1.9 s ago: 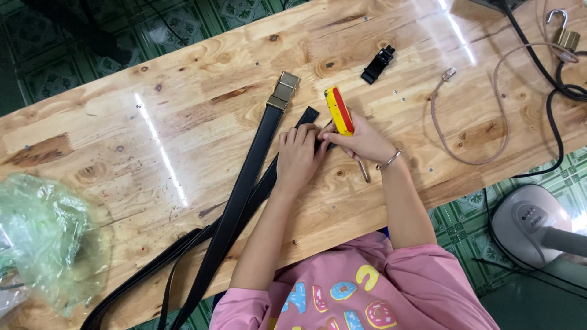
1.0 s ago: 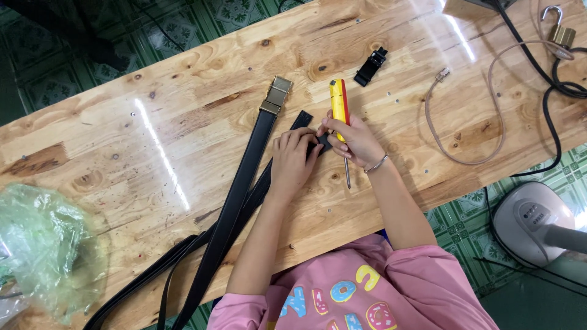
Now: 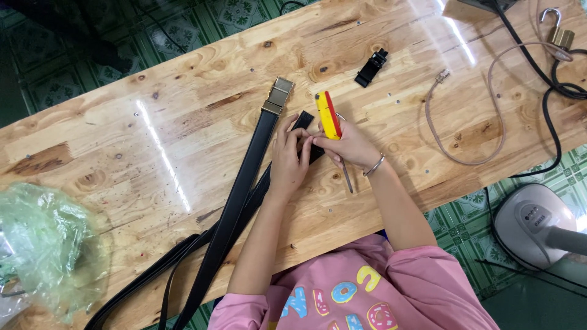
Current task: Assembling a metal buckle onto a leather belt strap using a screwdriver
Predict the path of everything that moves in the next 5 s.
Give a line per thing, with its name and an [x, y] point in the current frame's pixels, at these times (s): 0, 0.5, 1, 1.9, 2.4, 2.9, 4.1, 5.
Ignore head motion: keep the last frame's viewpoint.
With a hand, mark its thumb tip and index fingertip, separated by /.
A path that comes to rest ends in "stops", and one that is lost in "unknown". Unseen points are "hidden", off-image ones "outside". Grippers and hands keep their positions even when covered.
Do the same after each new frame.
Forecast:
yellow and red screwdriver: [332, 128] [341, 119] [402, 91] [392, 85] [343, 123] [351, 116] [365, 108] [337, 122]
metal pin buckle: [335, 127] [335, 127] [335, 127] [335, 127] [329, 129] [337, 126] [348, 116] [361, 111]
small oval leather tab: [323, 143] [321, 143] [324, 141] [323, 139] [325, 139] [327, 136] [332, 125] [341, 128]
left hand: [311, 136]/[306, 135] [313, 140]/[313, 129] [334, 156]/[318, 132] [326, 154]/[327, 125] [327, 153]/[320, 121] [324, 153]/[323, 126] [327, 152]/[323, 124] [330, 152]/[314, 122]
right hand: [312, 142]/[321, 131] [319, 130]/[330, 122] [379, 83]/[381, 82] [374, 83]/[377, 71] [321, 152]/[330, 119] [334, 127]/[340, 110] [343, 114]/[355, 102] [326, 134]/[334, 116]

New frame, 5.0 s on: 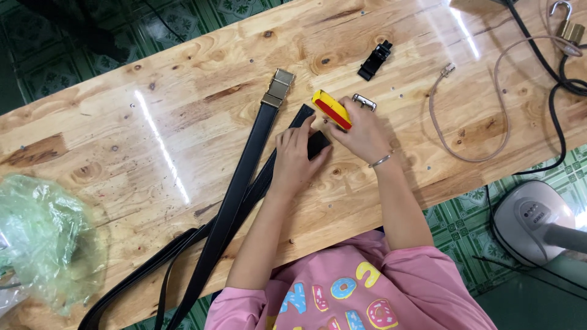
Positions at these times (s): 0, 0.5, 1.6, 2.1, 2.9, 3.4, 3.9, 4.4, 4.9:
yellow and red screwdriver: [338, 116] [367, 98] [393, 76] [378, 91] [426, 80] [449, 75] [429, 76] [426, 69] [388, 85]
metal pin buckle: [362, 105] hidden [363, 108] [366, 115] [392, 86] [435, 69] [405, 75] [402, 77] [413, 78]
small oval leather tab: [341, 122] [346, 124] [350, 122] [351, 120] [351, 110] stops
left hand: [330, 147]/[314, 116] [329, 148]/[317, 117] [330, 147]/[319, 117] [330, 148]/[321, 118] [328, 149]/[322, 124] [331, 150]/[326, 141] outside outside outside
right hand: [326, 128]/[335, 110] [345, 105]/[360, 90] [366, 78]/[381, 75] [361, 116]/[375, 93] [408, 73]/[418, 69] [433, 61]/[439, 62] [417, 78]/[421, 77] [403, 65]/[448, 52] [353, 106]/[369, 74]

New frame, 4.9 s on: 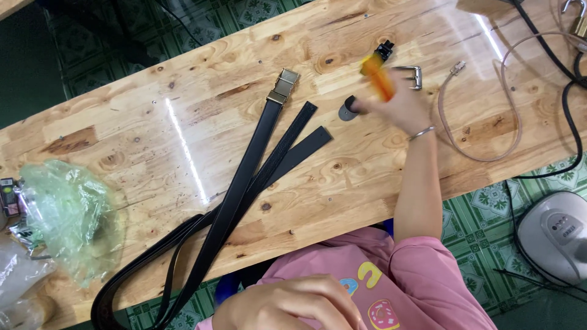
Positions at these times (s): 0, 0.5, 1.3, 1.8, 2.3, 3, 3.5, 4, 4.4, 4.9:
yellow and red screwdriver: [382, 84] [437, 76] [434, 77] [433, 75] [428, 69] [426, 79] stops
metal pin buckle: [407, 78] [405, 79] [398, 87] [399, 87] [396, 93] [339, 99] [327, 107] [313, 118] [309, 119] [308, 122]
small oval leather tab: [349, 108] [349, 108] [352, 107] [290, 124] [289, 127] [297, 127] [311, 135] [305, 132] [307, 132] [310, 137]
left hand: outside outside [351, 120]/[361, 106] [294, 128]/[292, 120] [288, 125]/[290, 122] [297, 131]/[298, 118] [313, 145]/[310, 125] [300, 133]/[299, 113] [300, 134]/[296, 108] [300, 136]/[308, 129]
right hand: [348, 104]/[367, 75] [414, 75]/[436, 72] [407, 88]/[428, 77] [425, 83]/[440, 66] [399, 88]/[410, 87] [348, 86]/[340, 79] [337, 94]/[330, 88] [317, 106]/[310, 102] [311, 108]/[306, 101] [306, 112]/[302, 105]

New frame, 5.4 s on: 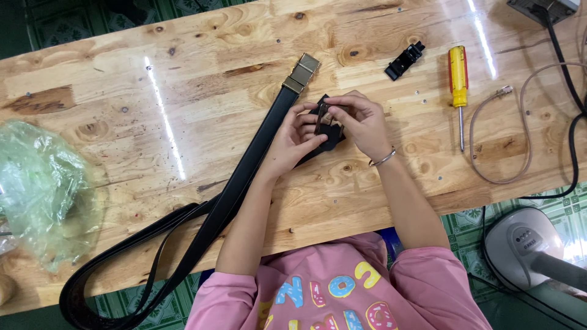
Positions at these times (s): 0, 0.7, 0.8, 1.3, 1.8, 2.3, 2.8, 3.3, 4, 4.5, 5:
metal pin buckle: [327, 116] [340, 106] [340, 106] [348, 114] [382, 110] [358, 120] [354, 122] [366, 124] [365, 122] [364, 125] [363, 127]
small oval leather tab: [329, 134] [322, 124] [322, 125] [328, 129] [362, 123] [348, 128] [346, 127] [350, 133] [349, 133] stops
black leather belt strap: [299, 160] [299, 160] [299, 160] [299, 160] [274, 169] [274, 168] [277, 167] [280, 169] [277, 171] [279, 172] [285, 176]
left hand: [327, 138]/[315, 104] [317, 128]/[318, 110] [317, 126]/[319, 109] [323, 132]/[323, 109] [342, 140]/[327, 115] [342, 142]/[329, 125] [335, 135]/[331, 125] [337, 137]/[337, 129] [337, 140]/[339, 131] [340, 142]/[338, 134] [349, 138]/[336, 127]
right hand: [329, 108]/[327, 98] [345, 95]/[347, 84] [347, 95]/[348, 84] [353, 108]/[354, 80] [381, 117]/[383, 84] [358, 134]/[354, 111] [352, 136]/[351, 113] [415, 70]/[421, 60] [406, 62]/[405, 62] [364, 86]/[368, 81] [350, 94]/[352, 87]

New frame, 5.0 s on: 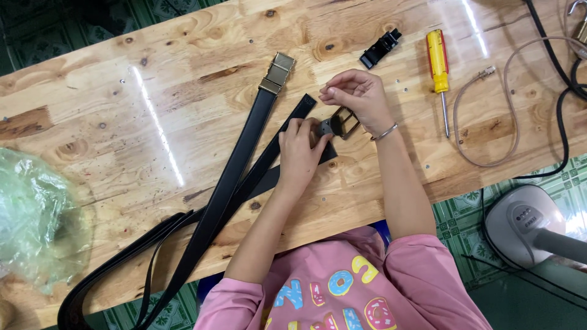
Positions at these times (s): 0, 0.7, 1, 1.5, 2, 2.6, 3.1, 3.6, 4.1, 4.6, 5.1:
metal pin buckle: [345, 122] [353, 130] [353, 138] [353, 148] [353, 148] [352, 147] [348, 154] stops
small oval leather tab: [327, 127] [339, 128] [339, 133] [341, 139] [342, 141] [340, 139] [336, 148] [334, 149] [336, 147] [332, 146] [327, 149]
black leather belt strap: [267, 182] [267, 182] [267, 182] [267, 182] [267, 182] [267, 180] [257, 182] stops
left hand: [330, 135]/[316, 125] [325, 130]/[325, 126] [326, 131]/[327, 128] [330, 132]/[330, 131] [330, 135]/[329, 133] [331, 143]/[322, 135] [326, 152]/[319, 136] [324, 152]/[317, 136] [323, 150]/[320, 142] stops
right hand: [327, 90]/[328, 83] [333, 109]/[332, 97] [336, 121]/[328, 117] [334, 131]/[330, 115] [337, 132]/[331, 113] [336, 137]/[330, 115] [330, 141]/[321, 125] [328, 139]/[319, 122] [340, 138]/[322, 119] [337, 145]/[331, 139] [327, 149]/[323, 140]

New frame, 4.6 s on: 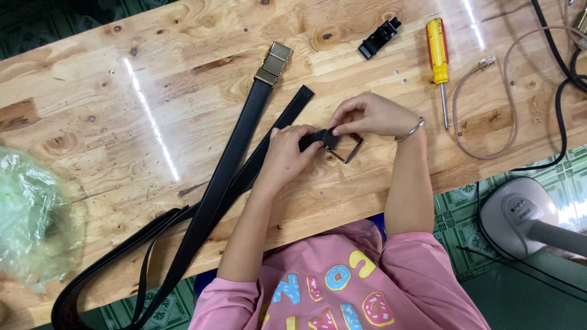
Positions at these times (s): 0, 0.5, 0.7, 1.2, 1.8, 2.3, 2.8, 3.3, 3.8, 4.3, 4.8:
metal pin buckle: [346, 146] [345, 143] [345, 144] [345, 144] [346, 136] [350, 132] [348, 121] [340, 103] [337, 105] [335, 111] [333, 118]
small oval leather tab: [330, 138] [325, 141] [325, 142] [326, 142] [326, 136] [327, 135] [321, 129] [318, 122] [320, 125] stops
black leather belt strap: [251, 180] [250, 178] [250, 179] [250, 179] [250, 179] [247, 179] [244, 181] [238, 184] stops
left hand: [320, 142]/[319, 132] [320, 139]/[318, 131] [318, 140]/[318, 131] [320, 134]/[321, 132] [319, 136]/[320, 132] [318, 137]/[320, 131] [311, 133]/[315, 124] [307, 129]/[309, 119] [312, 134]/[315, 124] [314, 136]/[318, 126] [312, 135]/[319, 127]
right hand: [336, 137]/[330, 131] [325, 141]/[321, 132] [326, 139]/[321, 131] [327, 137]/[323, 132] [346, 134]/[347, 116] [350, 129]/[348, 117] [353, 117]/[350, 109] [352, 99]/[353, 91] [346, 102]/[342, 87] [320, 132]/[320, 106] [317, 134]/[317, 121]

